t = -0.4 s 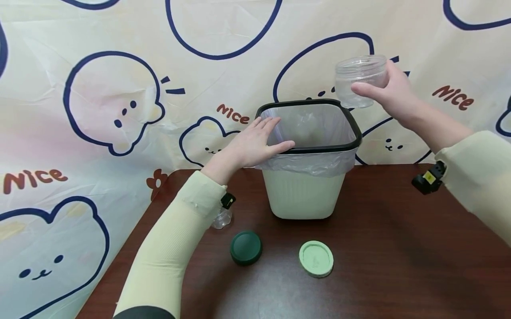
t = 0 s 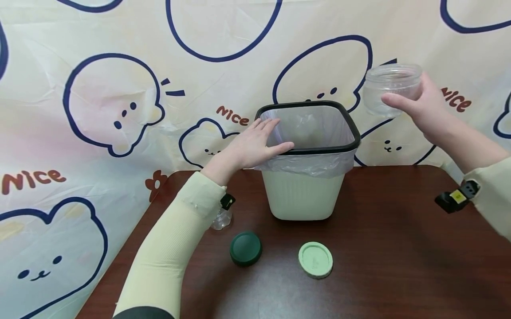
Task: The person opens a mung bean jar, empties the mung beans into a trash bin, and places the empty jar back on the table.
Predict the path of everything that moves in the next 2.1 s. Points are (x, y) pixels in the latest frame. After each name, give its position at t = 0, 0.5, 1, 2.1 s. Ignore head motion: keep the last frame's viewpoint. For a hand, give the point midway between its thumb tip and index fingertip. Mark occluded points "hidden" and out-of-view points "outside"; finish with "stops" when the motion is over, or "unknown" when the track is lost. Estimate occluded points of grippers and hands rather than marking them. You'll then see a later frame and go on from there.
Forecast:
wide clear plastic jar: (392, 89) (408, 130) (403, 167) hidden
right hand: (382, 82) (399, 123) (395, 162) unknown

